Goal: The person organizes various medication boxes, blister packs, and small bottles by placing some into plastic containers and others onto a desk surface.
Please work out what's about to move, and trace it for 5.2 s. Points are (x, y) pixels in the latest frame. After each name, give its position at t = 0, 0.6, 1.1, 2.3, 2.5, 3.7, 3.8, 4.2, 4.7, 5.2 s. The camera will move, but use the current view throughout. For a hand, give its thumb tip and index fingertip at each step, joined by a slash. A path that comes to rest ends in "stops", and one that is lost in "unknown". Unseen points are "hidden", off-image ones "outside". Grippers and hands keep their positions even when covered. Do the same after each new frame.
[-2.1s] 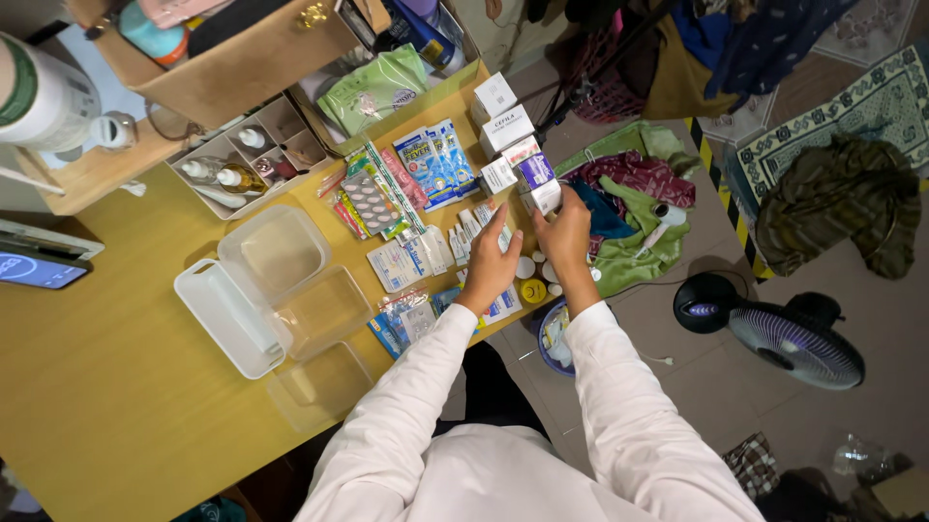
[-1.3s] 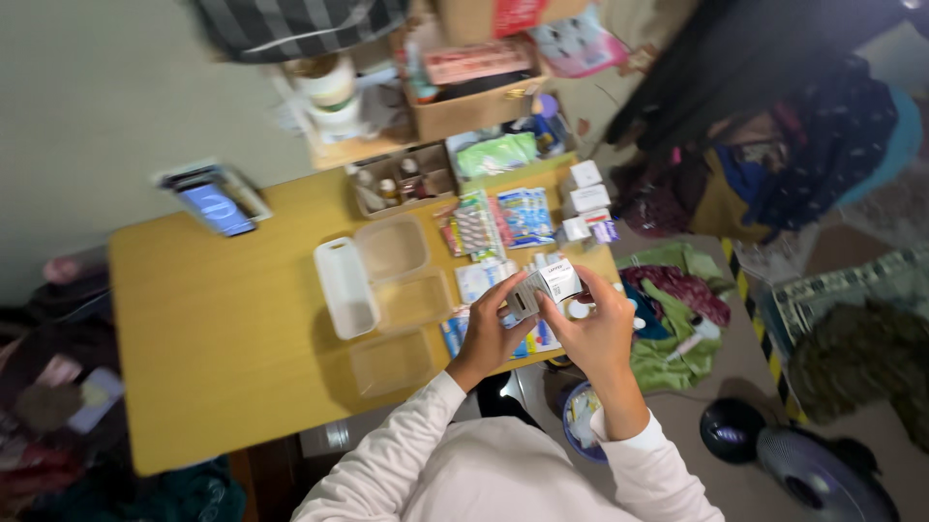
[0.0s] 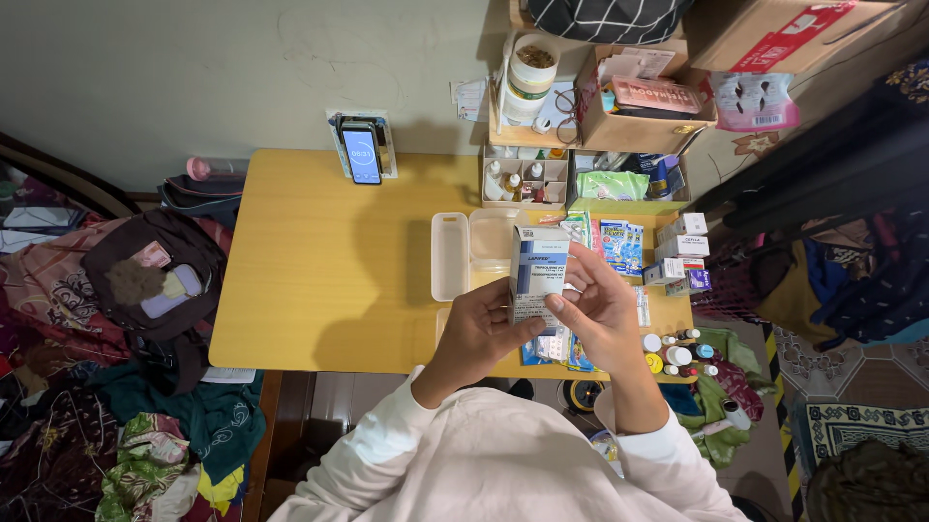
white and blue Lapifed medicine box: (540, 276) (514, 272) (476, 281) (457, 243) stops
left hand: (540, 325)/(541, 291) (512, 320)/(511, 282) (469, 307)/(468, 274) (444, 263)/(442, 240) (446, 263)/(441, 240) (508, 262)/(501, 223) (521, 267)/(517, 225) (585, 295)/(589, 253) (664, 316)/(666, 284) (686, 318)/(686, 293)
right hand: (551, 301)/(562, 244) (522, 294)/(534, 239) (481, 297)/(483, 257) (456, 249)/(457, 226) (457, 249)/(457, 224) (518, 292)/(554, 245) (530, 298)/(571, 253) (593, 329)/(645, 294) (680, 334)/(723, 315) (692, 313)/(724, 300)

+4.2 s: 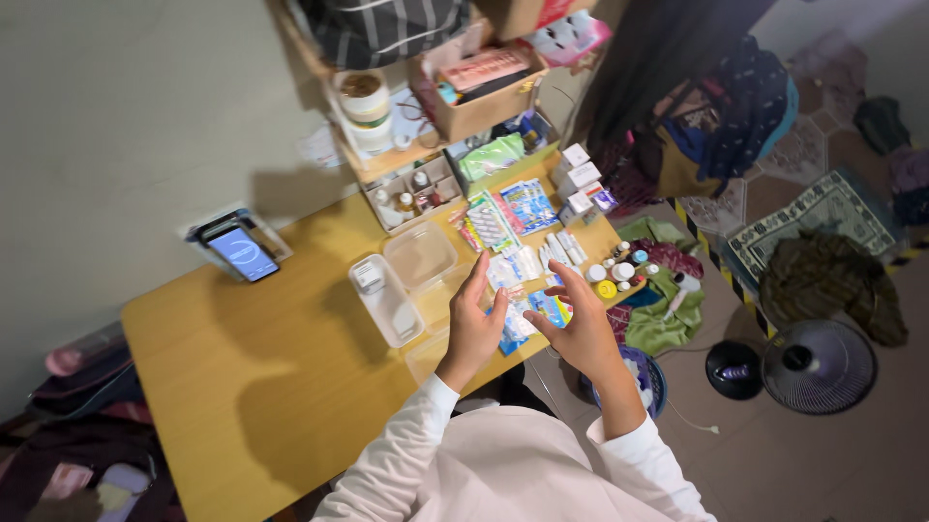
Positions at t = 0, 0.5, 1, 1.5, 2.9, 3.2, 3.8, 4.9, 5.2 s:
purple and white Apetic medicine box: (601, 202) (601, 202) (601, 202) (602, 220) (549, 257) (517, 271) (477, 290) (371, 338) (371, 363)
left hand: (502, 290)/(485, 250) (579, 264)/(566, 236) (599, 250)/(588, 229) (599, 251)/(587, 231) (558, 306)/(523, 255) (535, 321)/(485, 261) (502, 345)/(449, 282) (397, 381)/(357, 334) (390, 382)/(362, 353)
right hand: (525, 317)/(550, 262) (600, 272)/(623, 237) (601, 243)/(619, 218) (594, 234)/(608, 219) (563, 266)/(553, 217) (535, 288)/(521, 228) (500, 306)/(481, 244) (395, 354)/(380, 294) (393, 380)/(373, 330)

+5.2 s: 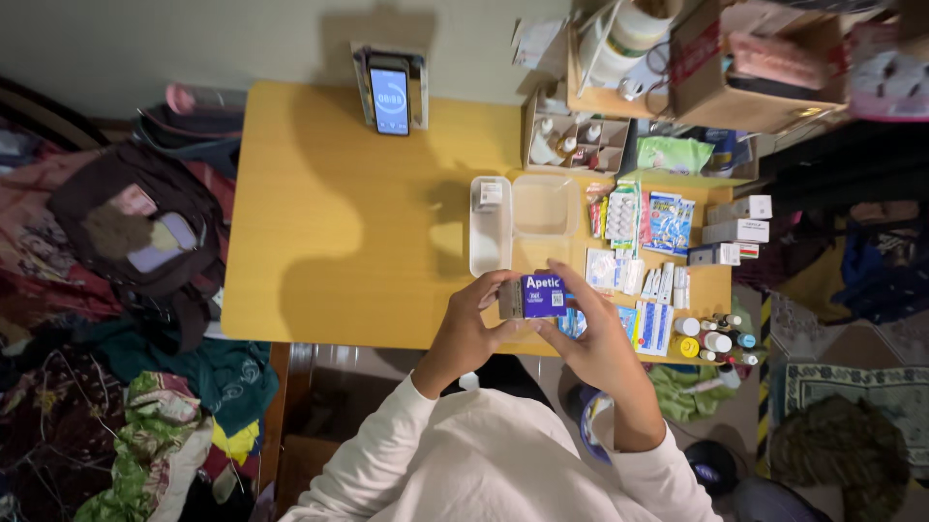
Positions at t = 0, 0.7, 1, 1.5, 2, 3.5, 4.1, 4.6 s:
purple and white Apetic medicine box: (533, 296) (499, 269) (489, 255) (481, 251) (480, 244) (491, 239) stops
left hand: (526, 321)/(519, 276) (482, 283)/(472, 247) (472, 271)/(467, 239) (470, 270)/(465, 240) (475, 258)/(465, 234) (545, 282)/(539, 248) (669, 353)/(671, 313) (763, 367)/(754, 331)
right hand: (535, 324)/(552, 265) (497, 279)/(502, 250) (488, 261)/(491, 235) (481, 259)/(483, 233) (482, 257)/(484, 234) (569, 313)/(609, 271) (680, 400)/(737, 372) (790, 407)/(839, 381)

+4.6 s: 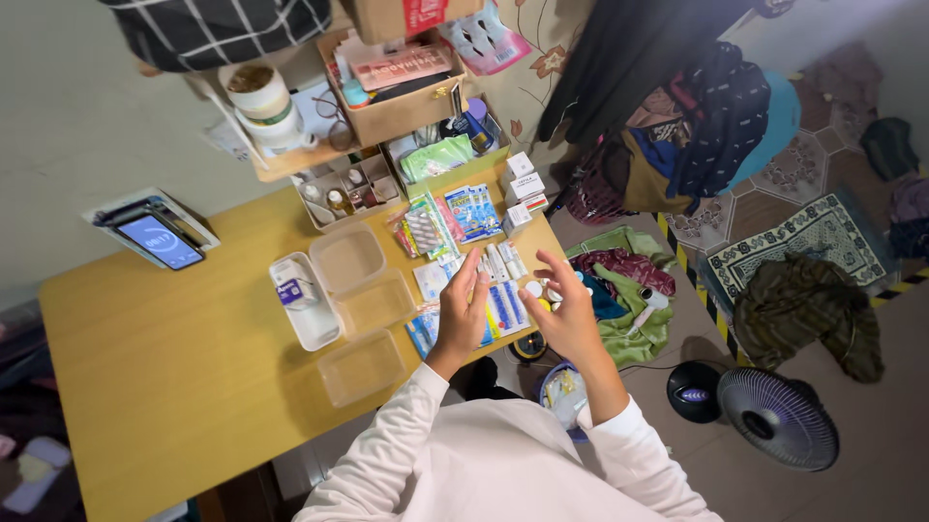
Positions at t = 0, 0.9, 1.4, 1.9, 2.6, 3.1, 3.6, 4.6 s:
white Kandistatin box with red and green stripes: (534, 204) (534, 204) (534, 204) (534, 204) (546, 220) (577, 227) (594, 217) (588, 227)
left hand: (484, 273)/(477, 248) (520, 243)/(512, 227) (544, 228)/(533, 211) (557, 228)/(545, 208) (551, 225)/(538, 205) (560, 228)/(545, 202) (589, 230)/(587, 204) (587, 265)/(569, 220)
right hand: (519, 293)/(539, 251) (555, 254)/(575, 224) (556, 232)/(565, 208) (546, 222)/(550, 202) (559, 225)/(556, 210) (582, 215)/(589, 203) (616, 204)/(626, 170) (606, 259)/(612, 207)

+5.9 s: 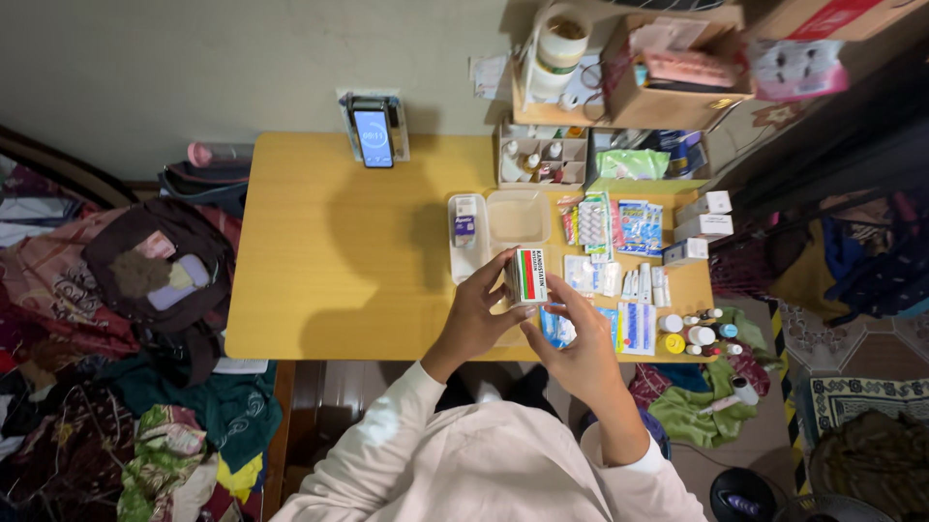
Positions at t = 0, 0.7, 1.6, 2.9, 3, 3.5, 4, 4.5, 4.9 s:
white Kandistatin box with red and green stripes: (527, 276) (492, 265) (472, 237) (486, 228) stops
left hand: (532, 312)/(516, 251) (490, 286)/(483, 237) (456, 247)/(444, 226) (474, 239)/(459, 215) (486, 237)/(472, 212) (573, 228)/(565, 191) (612, 232)/(611, 195) (675, 237)/(673, 204) (710, 241)/(702, 216)
right hand: (526, 325)/(547, 272) (493, 281)/(496, 237) (472, 248)/(469, 219) (493, 256)/(509, 209) (501, 256)/(522, 208) (566, 268)/(614, 220) (604, 274)/(669, 240) (680, 269)/(743, 242) (730, 256)/(784, 238)

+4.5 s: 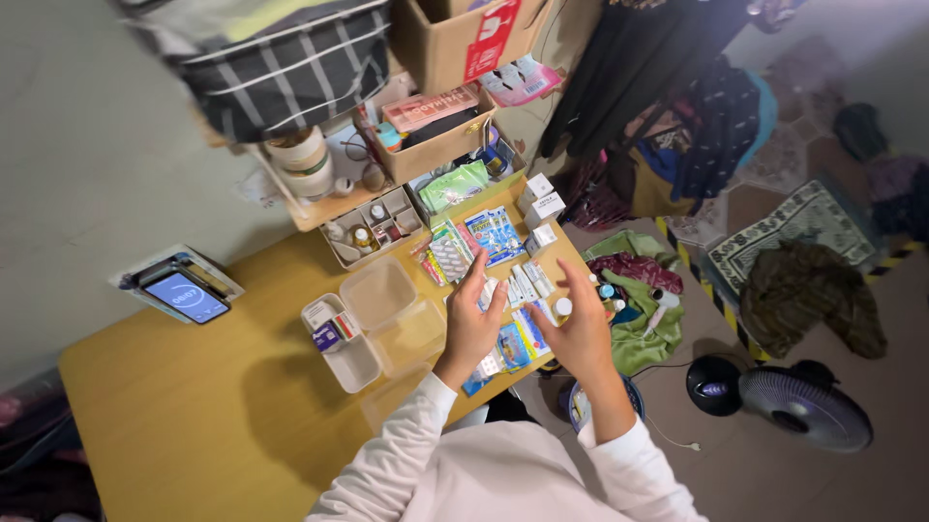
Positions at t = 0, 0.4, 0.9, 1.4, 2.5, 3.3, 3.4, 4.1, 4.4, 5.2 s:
white and yellow Fartolin medicine box: (536, 191) (536, 191) (536, 191) (535, 199) (546, 246) (481, 328) (462, 343) (404, 409) (371, 443) (377, 462)
left hand: (504, 282)/(485, 249) (543, 247)/(525, 226) (545, 213)/(528, 200) (544, 213)/(525, 202) (543, 266)/(522, 231) (499, 375)/(464, 317) (481, 392)/(443, 329) (419, 478)/(378, 397) (382, 515)/(343, 428) (358, 476)/(387, 443)
right hand: (527, 308)/(560, 258) (568, 248)/(598, 210) (545, 220)/(570, 191) (530, 210)/(544, 200) (558, 228)/(549, 197) (519, 319)/(488, 252) (502, 363)/(473, 282) (440, 436)/(406, 364) (407, 469)/(376, 395) (371, 510)/(347, 419)

